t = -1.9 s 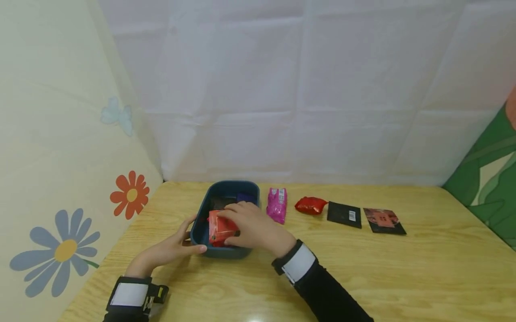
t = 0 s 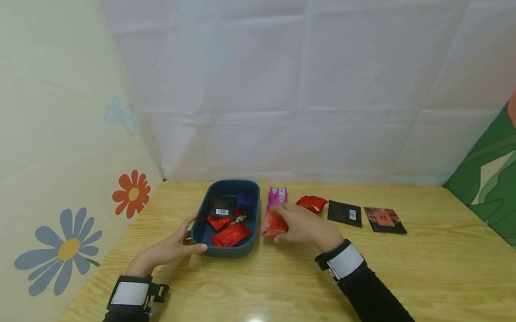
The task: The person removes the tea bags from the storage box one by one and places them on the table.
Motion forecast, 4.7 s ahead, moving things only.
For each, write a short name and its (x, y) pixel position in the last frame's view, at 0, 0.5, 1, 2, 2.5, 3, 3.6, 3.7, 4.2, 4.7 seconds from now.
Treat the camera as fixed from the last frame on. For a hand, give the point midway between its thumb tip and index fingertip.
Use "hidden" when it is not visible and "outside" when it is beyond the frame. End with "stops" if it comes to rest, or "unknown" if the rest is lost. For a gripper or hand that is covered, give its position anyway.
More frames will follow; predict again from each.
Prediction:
red and black flat tea sachet: (274, 224) (272, 236) (272, 237) (286, 235) stops
right hand: (282, 226) (280, 239) (281, 240) (280, 225) (257, 220) (233, 228) (234, 236) (235, 237) (240, 238) (241, 239)

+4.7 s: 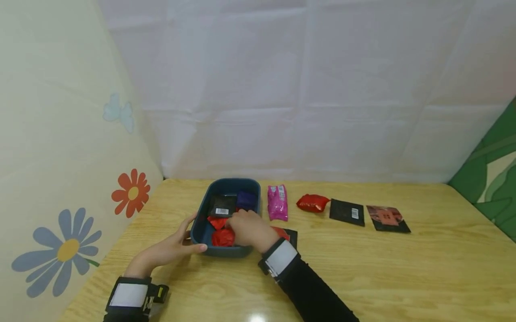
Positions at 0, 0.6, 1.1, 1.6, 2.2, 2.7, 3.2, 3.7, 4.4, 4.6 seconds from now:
long red foil tea packet: (223, 237) (221, 231) (221, 223) (238, 221) (261, 221) (281, 223) (302, 223) (315, 227) (318, 240) (318, 240)
right hand: (241, 239) (238, 233) (233, 224) (249, 224) (272, 226) (292, 226) (314, 226) (326, 229) (330, 243) (329, 244)

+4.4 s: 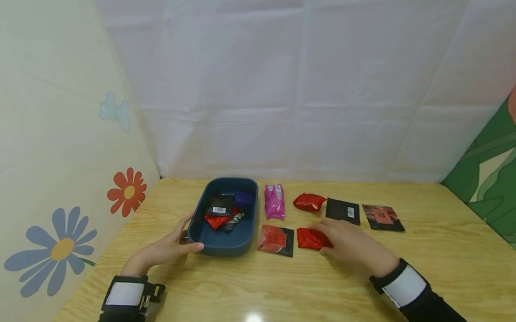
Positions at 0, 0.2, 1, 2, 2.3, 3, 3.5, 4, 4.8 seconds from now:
right hand: (326, 241) (325, 242) (303, 226) (237, 222) (233, 212) (229, 204) (226, 215) (222, 209) (222, 210)

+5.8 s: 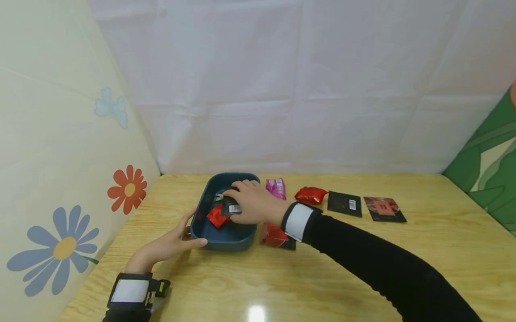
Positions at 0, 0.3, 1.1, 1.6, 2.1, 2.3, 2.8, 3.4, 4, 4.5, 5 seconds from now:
black tea sachet with barcode: (231, 207) (246, 211) (287, 228) (312, 230) (345, 230) (355, 233) (366, 239) (365, 240) stops
right hand: (237, 207) (250, 212) (289, 229) (314, 232) (344, 231) (353, 234) (364, 240) (362, 242) (362, 241) (350, 238) (325, 240)

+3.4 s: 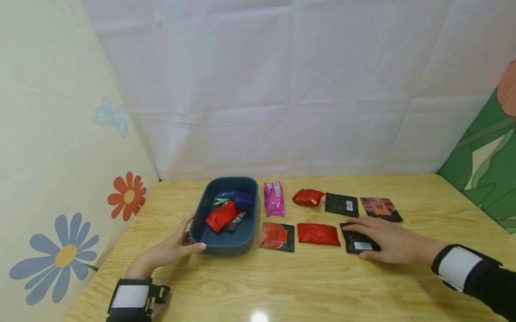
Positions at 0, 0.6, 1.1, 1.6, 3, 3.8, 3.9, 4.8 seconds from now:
right hand: (359, 242) (360, 241) (348, 238) (323, 240) (252, 211) (241, 208) (241, 206) (243, 204)

